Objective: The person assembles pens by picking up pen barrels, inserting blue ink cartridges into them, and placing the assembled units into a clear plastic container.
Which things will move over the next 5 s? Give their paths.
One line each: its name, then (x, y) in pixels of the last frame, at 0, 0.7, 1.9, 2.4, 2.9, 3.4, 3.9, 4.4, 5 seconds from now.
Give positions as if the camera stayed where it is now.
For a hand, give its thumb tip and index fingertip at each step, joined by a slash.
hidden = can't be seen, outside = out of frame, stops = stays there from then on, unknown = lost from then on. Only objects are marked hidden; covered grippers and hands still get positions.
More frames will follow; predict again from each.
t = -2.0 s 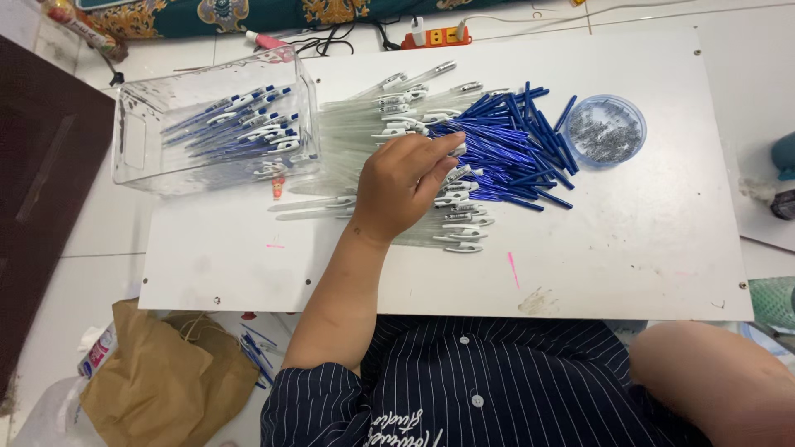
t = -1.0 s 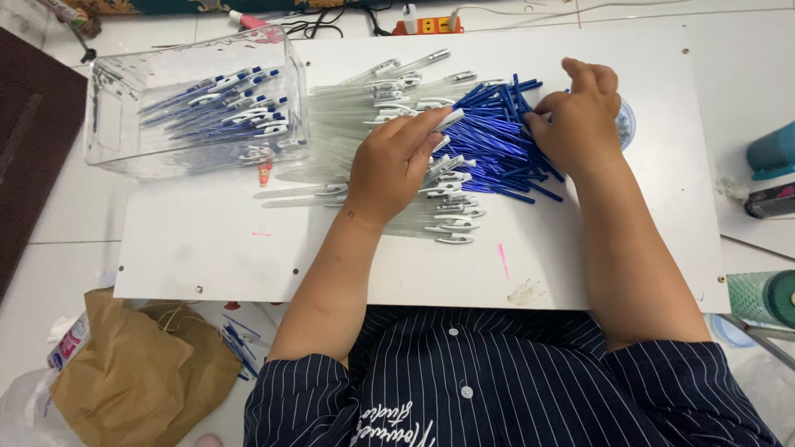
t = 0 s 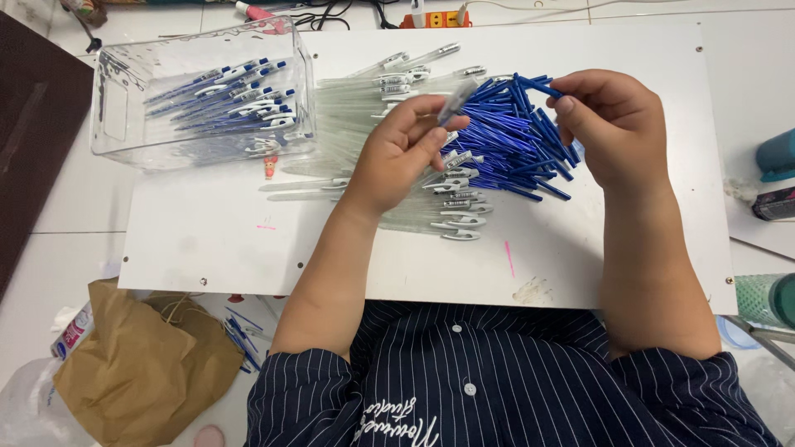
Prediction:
clear pen barrel with white clip: (452, 106) (473, 136) (475, 136) (346, 79) (253, 102) hidden hidden hidden hidden
dark blue pen plunger: (538, 86) (522, 122) hidden hidden hidden hidden hidden hidden hidden
left hand: (444, 134)/(450, 108) (454, 150)/(465, 134) (461, 151)/(470, 135) (322, 101)/(342, 74) (353, 114)/(364, 99) (385, 127)/(397, 108) (390, 117)/(397, 107) (391, 116)/(395, 105) (399, 115)/(405, 104)
right hand: (559, 104)/(557, 88) (546, 118)/(536, 114) (523, 123)/(519, 122) (593, 80)/(576, 70) (604, 75)/(594, 72) (606, 105)/(612, 103) (593, 118)/(595, 113) (596, 119)/(603, 117) (594, 117)/(595, 114)

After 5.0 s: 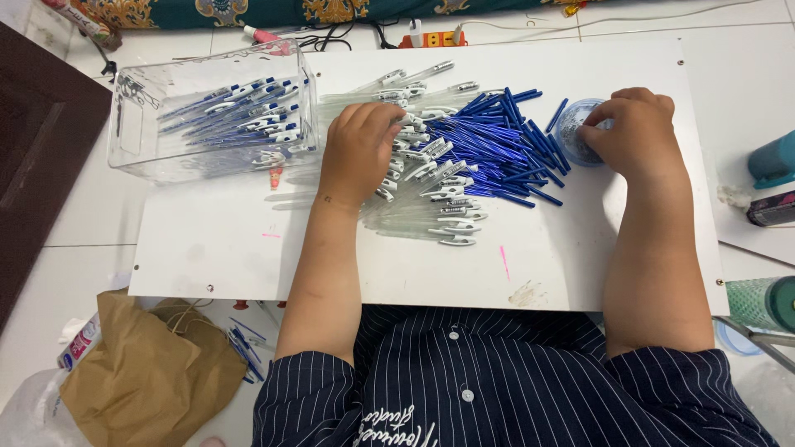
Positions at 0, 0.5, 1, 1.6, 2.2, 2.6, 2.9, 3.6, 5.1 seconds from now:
clear pen barrel with white clip: (402, 119) (408, 120) (456, 136) (468, 149) (432, 119) (433, 121) (434, 124) (457, 144) (440, 126)
thin blue ink cartridge: hidden hidden hidden hidden hidden (496, 143) (488, 123) (484, 135) hidden
left hand: (395, 127)/(401, 117) (400, 128)/(406, 117) (427, 139)/(457, 128) (441, 153)/(470, 137) (418, 132)/(438, 110) (421, 134)/(434, 112) (422, 138)/(436, 116) (442, 155)/(460, 134) (431, 139)/(443, 115)
right hand: (583, 128)/(583, 125) (580, 118)/(588, 118) (542, 111)/(531, 104) (488, 148)/(480, 141) (495, 150)/(495, 135) (503, 146)/(501, 139) (530, 120)/(524, 118) (510, 140)/(504, 124) (542, 118)/(529, 108)

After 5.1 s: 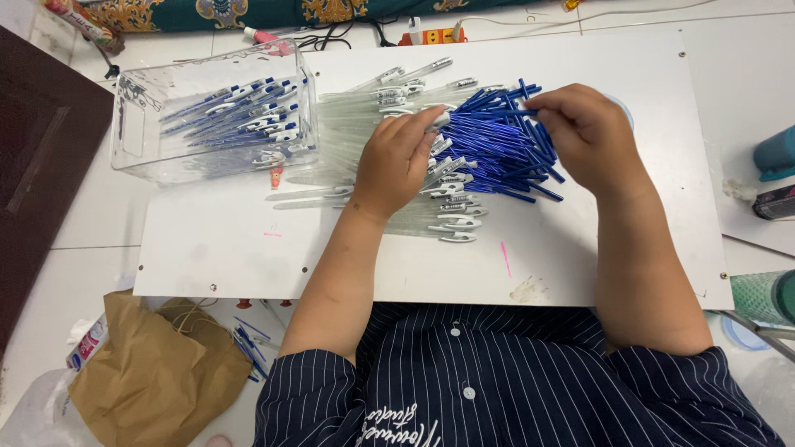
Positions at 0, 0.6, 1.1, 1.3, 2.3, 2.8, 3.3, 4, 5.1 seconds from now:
clear pen barrel with white clip: (441, 119) (453, 135) (456, 145) (458, 147) (473, 132) (362, 88) hidden hidden hidden
dark blue pen plunger: (512, 113) (491, 126) (487, 139) (483, 143) hidden hidden hidden hidden hidden
clear pen barrel with white clip: hidden hidden hidden hidden hidden hidden hidden (427, 148) (486, 147)
left hand: (431, 133)/(444, 108) (444, 148)/(459, 118) (450, 156)/(464, 116) (453, 156)/(464, 116) (447, 144)/(457, 132) (334, 112)/(352, 90) (249, 120)/(254, 104) (415, 163)/(414, 158) (479, 156)/(489, 138)
right hand: (544, 109)/(530, 99) (519, 119)/(504, 116) (508, 127)/(497, 127) (495, 134)/(489, 131) (516, 113)/(511, 122) (570, 93)/(559, 70) (643, 98)/(629, 91) (597, 129)/(595, 128) (513, 148)/(517, 141)

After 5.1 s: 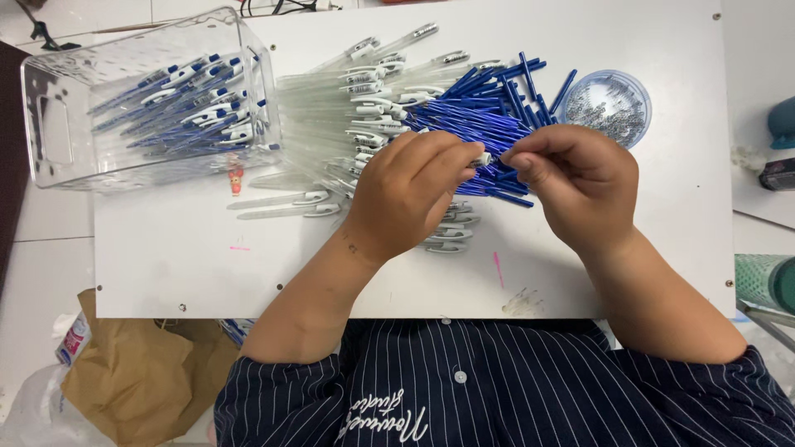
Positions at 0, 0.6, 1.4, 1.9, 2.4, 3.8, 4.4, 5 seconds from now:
clear pen barrel with white clip: (478, 159) (450, 133) (448, 134) (456, 143) (458, 144) (447, 133) (453, 141) (463, 148)
dark blue pen plunger: hidden hidden hidden hidden hidden (529, 69) (520, 122) (496, 147)
left hand: (470, 168)/(482, 148) (444, 149)/(450, 127) (440, 146)/(444, 128) (445, 152)/(452, 135) (451, 155)/(454, 136) (444, 145)/(442, 124) (453, 152)/(452, 127) (456, 160)/(467, 135)
right hand: (512, 152)/(516, 143) (508, 139)/(501, 116) (599, 90)/(593, 104) (602, 91)/(594, 102) (593, 96)/(583, 110) (530, 79)/(536, 79) (528, 129)/(522, 124) (526, 147)/(520, 145)

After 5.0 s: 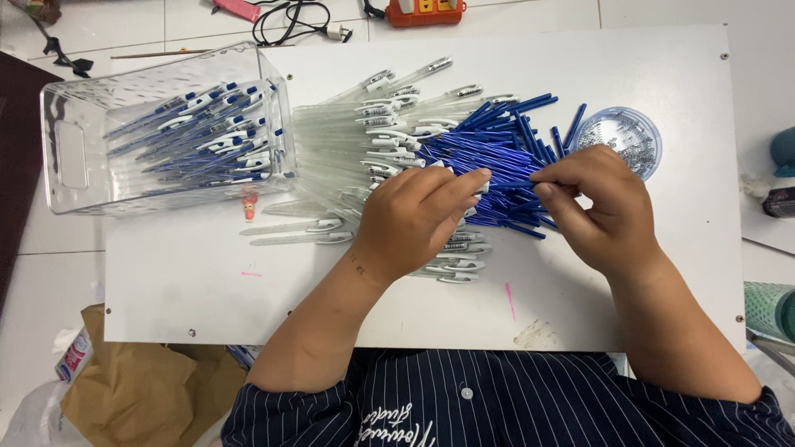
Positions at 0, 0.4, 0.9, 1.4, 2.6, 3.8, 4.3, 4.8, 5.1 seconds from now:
clear pen barrel with white clip: (479, 186) (485, 190) (480, 190) (489, 202) (489, 207) (490, 192) (438, 169) (230, 158) (106, 151)
dark blue pen plunger: (512, 185) (514, 186) (515, 187) (506, 200) hidden hidden hidden hidden hidden
left hand: (471, 196)/(485, 175) (472, 199)/(487, 183) (472, 199)/(486, 183) (477, 207)/(497, 191) (486, 219)/(496, 186) (462, 202)/(478, 184) (417, 176)/(432, 156) (204, 166)/(200, 140) (337, 229)/(361, 220)
right hand: (541, 186)/(536, 184) (541, 185)/(536, 183) (546, 184)/(540, 185) (521, 194)/(516, 192) (513, 202)/(508, 196) (544, 178)/(532, 186) (602, 165)/(576, 153) (651, 128)/(642, 126) (668, 124)/(663, 117)

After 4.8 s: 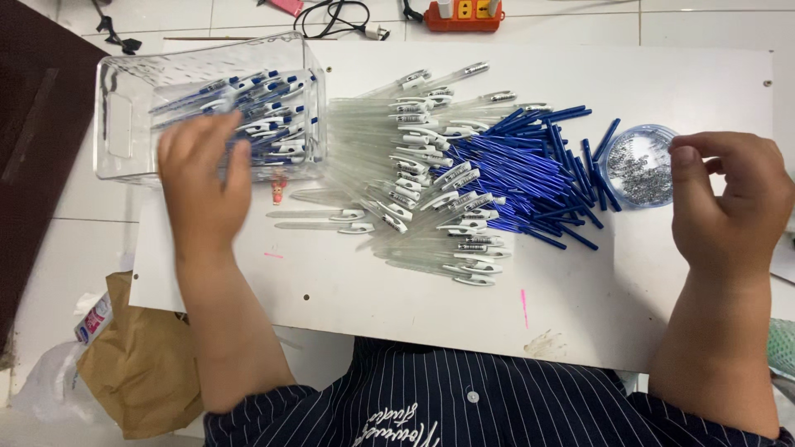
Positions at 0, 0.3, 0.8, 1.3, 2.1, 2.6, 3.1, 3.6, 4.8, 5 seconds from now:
clear pen barrel with white clip: (280, 138) (166, 122) stops
clear pen barrel with white clip: hidden (383, 214) (394, 212) (497, 188) (487, 173) (482, 168) (491, 176) (517, 201) (519, 206) (523, 210)
left hand: (246, 148)/(245, 123) (363, 221)/(388, 215) (370, 214)/(394, 213) (475, 192)/(484, 182) (464, 182)/(478, 167) (458, 176)/(472, 160) (465, 183)/(482, 167) (483, 201)/(508, 194) (482, 209)/(513, 200) (484, 212)/(515, 203)
right hand: (690, 149)/(681, 146) (708, 146)/(704, 139) (634, 150)/(638, 142) (637, 154)/(635, 151) (653, 150)/(651, 148) (665, 151)/(648, 137) (659, 153)/(651, 144) (548, 212)/(543, 206) (547, 211)/(544, 201) (544, 217)/(539, 201)

